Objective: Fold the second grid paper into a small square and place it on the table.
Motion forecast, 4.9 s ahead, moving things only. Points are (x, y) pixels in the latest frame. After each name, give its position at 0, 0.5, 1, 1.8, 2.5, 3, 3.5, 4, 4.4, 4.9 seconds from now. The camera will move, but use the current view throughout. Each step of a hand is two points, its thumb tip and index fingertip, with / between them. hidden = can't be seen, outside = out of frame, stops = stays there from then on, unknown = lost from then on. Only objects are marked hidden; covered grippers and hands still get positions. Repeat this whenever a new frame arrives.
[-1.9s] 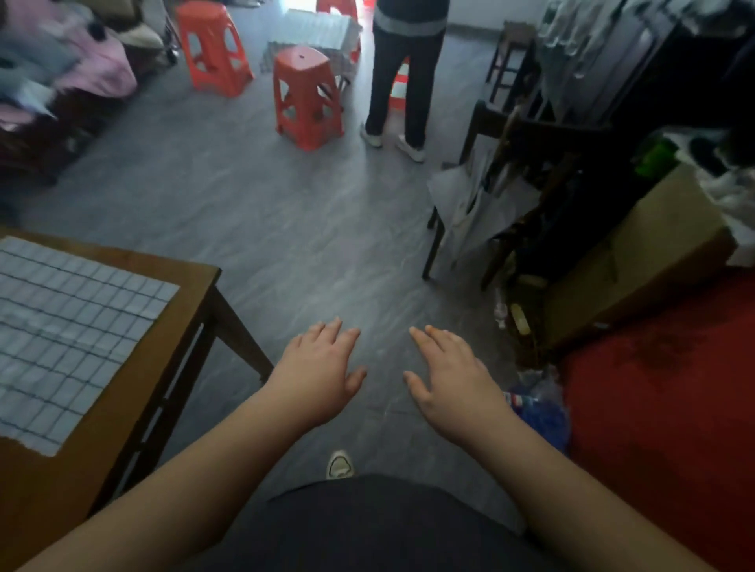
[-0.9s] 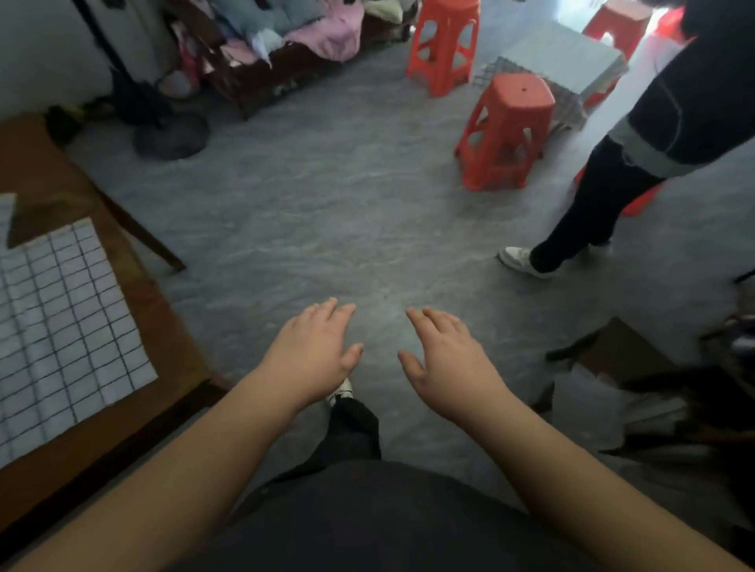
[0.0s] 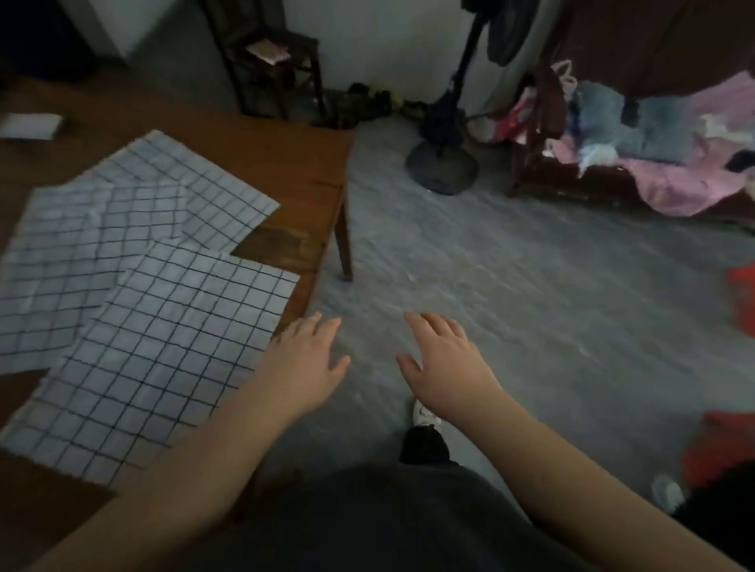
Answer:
white grid-patterned paper sheet: (159, 360) (159, 360) (159, 360) (176, 348) (185, 319) (203, 297) (196, 292) (198, 292) (224, 287) (206, 270)
left hand: (350, 352)/(337, 307) (312, 288)/(277, 269) (214, 335)/(174, 332) (223, 340)/(196, 366) (189, 360)/(153, 360) (197, 347)/(152, 334) (275, 343)/(236, 335) (285, 367)/(278, 359) (296, 353)/(299, 353) (187, 324)/(185, 319)
right hand: (397, 349)/(407, 306) (337, 265)/(320, 235) (227, 289)/(201, 271) (164, 294)/(140, 304) (228, 277)/(200, 273) (271, 278)/(246, 271) (304, 265)/(282, 266) (313, 260)/(305, 266) (323, 245)/(320, 250) (244, 199)/(239, 204)

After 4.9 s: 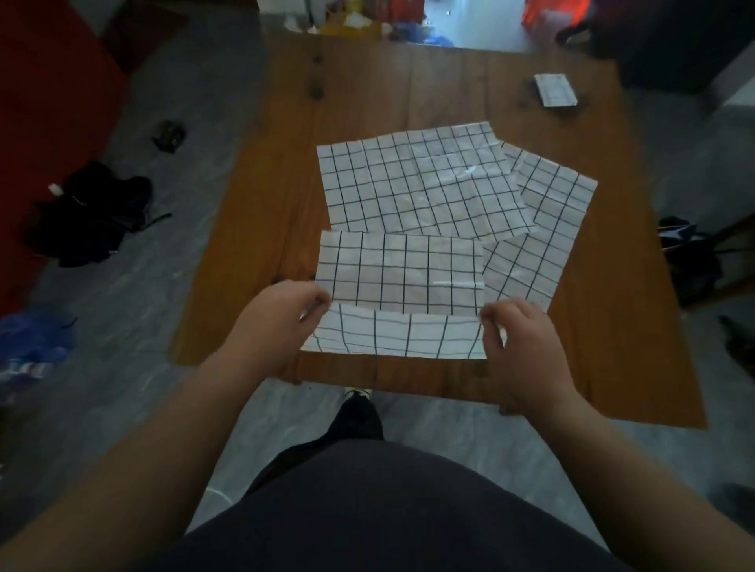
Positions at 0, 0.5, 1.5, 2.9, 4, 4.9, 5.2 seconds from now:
white grid-patterned paper sheet: (401, 297) (394, 267) (396, 279) (396, 276) (461, 284) hidden hidden
left hand: (323, 306)/(330, 301) (345, 210)/(353, 211) (356, 350)/(354, 315) (381, 323)/(383, 321) (461, 218)/(446, 218) unknown
right hand: (488, 321)/(482, 316) (461, 223)/(458, 229) (431, 367)/(431, 333) (409, 332)/(410, 326) (510, 214)/(502, 204) unknown

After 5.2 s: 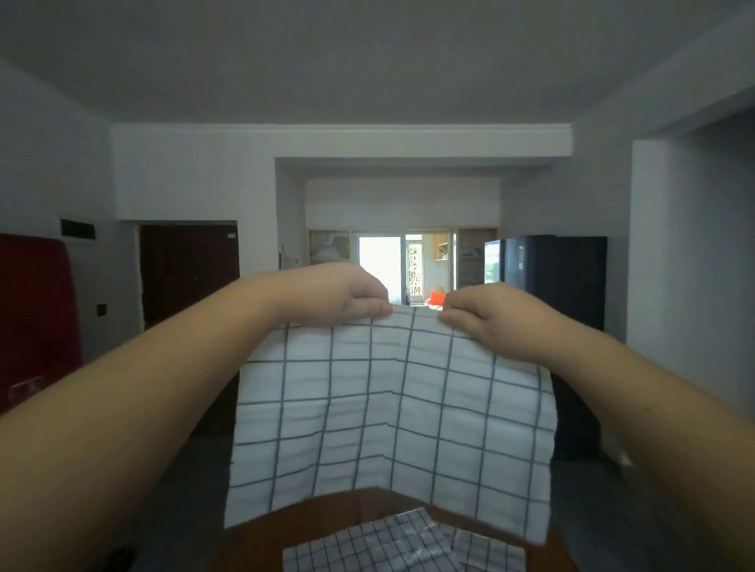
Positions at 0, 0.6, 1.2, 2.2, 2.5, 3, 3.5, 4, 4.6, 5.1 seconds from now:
white grid-patterned paper sheet: (395, 407) (383, 417) (425, 425) (424, 423) (393, 413) (378, 408) (392, 401) (417, 434) (433, 416) (431, 429)
left hand: (392, 304)/(373, 319) (403, 329)/(383, 343) (383, 339)/(368, 350) (419, 350)/(402, 350) (381, 333)/(370, 339) (373, 333)/(375, 336) (385, 313)/(393, 319) (400, 322)/(404, 330) (383, 364)/(386, 363) (382, 372)/(385, 377)
right hand: (437, 313)/(447, 329) (418, 330)/(416, 325) (423, 334)/(428, 342) (425, 348)/(433, 345) (478, 344)/(487, 349) (418, 372)/(431, 388) (418, 341)/(416, 336) (416, 342)/(416, 356) (448, 338)/(445, 356) (443, 343)/(447, 367)

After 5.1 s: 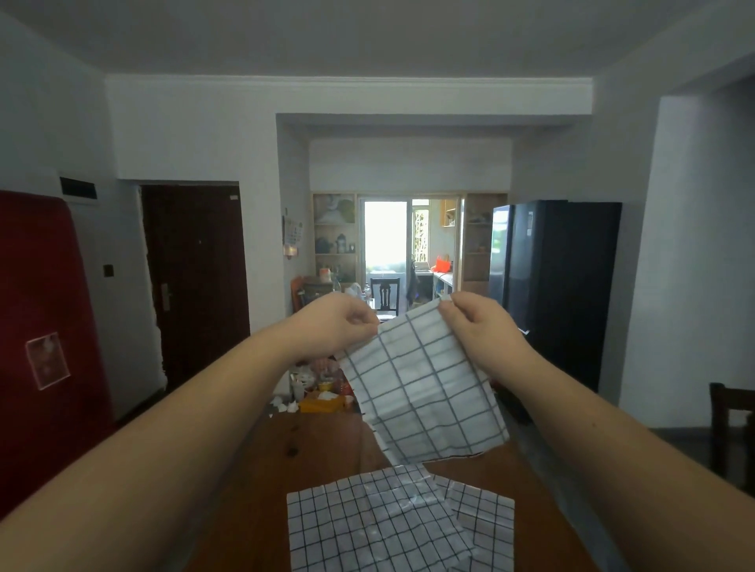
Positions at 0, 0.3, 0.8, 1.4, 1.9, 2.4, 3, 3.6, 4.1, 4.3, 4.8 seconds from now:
white grid-patterned paper sheet: (425, 383) (427, 409) (423, 390) (387, 376) (357, 355) (406, 408) (358, 369) (370, 381) (412, 415) (415, 420) (411, 387)
left hand: (378, 327)/(381, 332) (417, 322)/(414, 320) (424, 302)/(423, 307) (377, 270)/(375, 280) (342, 266)/(343, 271) (421, 303)/(417, 309) (342, 271)/(344, 276) (368, 289)/(371, 294) (394, 314)/(383, 297) (433, 346)/(429, 344) (398, 318)/(407, 324)
right hand: (441, 299)/(444, 324) (430, 302)/(425, 326) (430, 309)/(424, 332) (436, 329)/(440, 349) (459, 346)/(454, 365) (416, 319)/(414, 339) (440, 352)/(439, 375) (421, 351)/(414, 348) (425, 343)/(423, 353) (428, 347)/(424, 352) (442, 331)/(441, 328)

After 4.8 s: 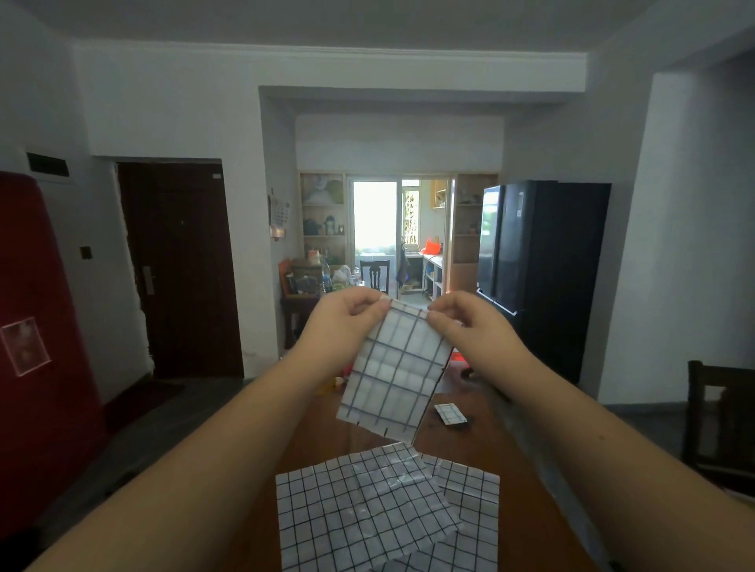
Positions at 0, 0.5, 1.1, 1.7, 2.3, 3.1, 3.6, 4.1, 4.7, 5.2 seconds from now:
white grid-patterned paper sheet: (398, 370) (403, 388) (404, 402) (390, 411) (401, 424) (430, 375) (375, 430) (397, 384) (390, 390) (385, 366)
left hand: (384, 300)/(394, 305) (384, 313)/(387, 314) (397, 325)/(399, 329) (386, 344)/(387, 348) (394, 367)/(372, 388) (361, 389)/(373, 403) (386, 350)/(377, 383) (331, 391)/(343, 408) (363, 365)/(370, 370) (348, 359)/(362, 356)
right hand: (430, 313)/(429, 310) (433, 317)/(428, 324) (402, 331)/(404, 334) (413, 343)/(411, 340) (393, 351)/(393, 353) (444, 292)/(439, 299) (385, 334)/(378, 334) (418, 303)/(411, 306) (403, 314)/(402, 304) (418, 367)/(406, 362)

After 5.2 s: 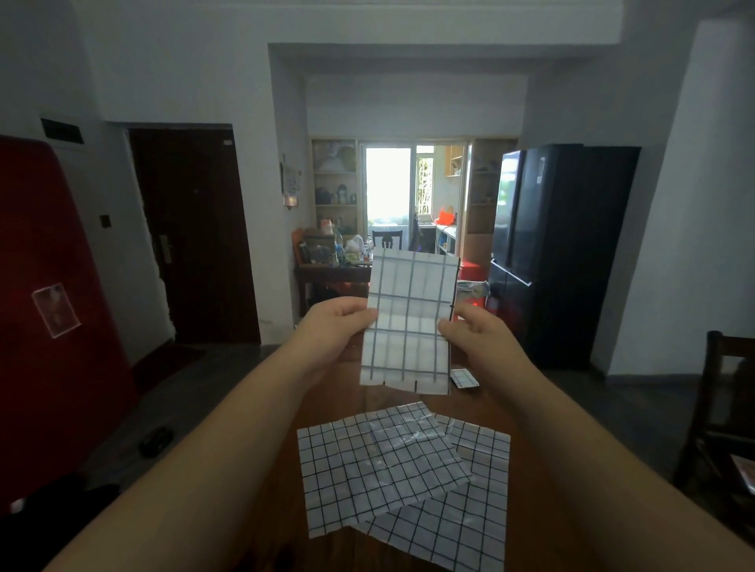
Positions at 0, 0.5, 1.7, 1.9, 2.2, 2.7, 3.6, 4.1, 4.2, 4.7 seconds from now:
white grid-patterned paper sheet: (409, 321) (428, 350) (433, 365) (436, 365) (423, 354) (429, 387) (418, 417) (385, 430) (355, 431) outside
left hand: (374, 313)/(387, 312) (376, 314)/(394, 314) (432, 311)/(431, 318) (435, 317)/(437, 321) (406, 309)/(409, 312) (416, 335)/(419, 338) (415, 376)/(420, 378) (319, 403)/(331, 406) (286, 408)/(306, 420) outside
right hand: (442, 322)/(430, 317) (467, 323)/(452, 321) (436, 320)/(439, 332) (439, 322)/(440, 335) (458, 327)/(457, 342) (434, 334)/(435, 351) (431, 385)/(436, 398) (407, 405)/(414, 426) (383, 406)/(384, 429) (45, 520)/(20, 543)

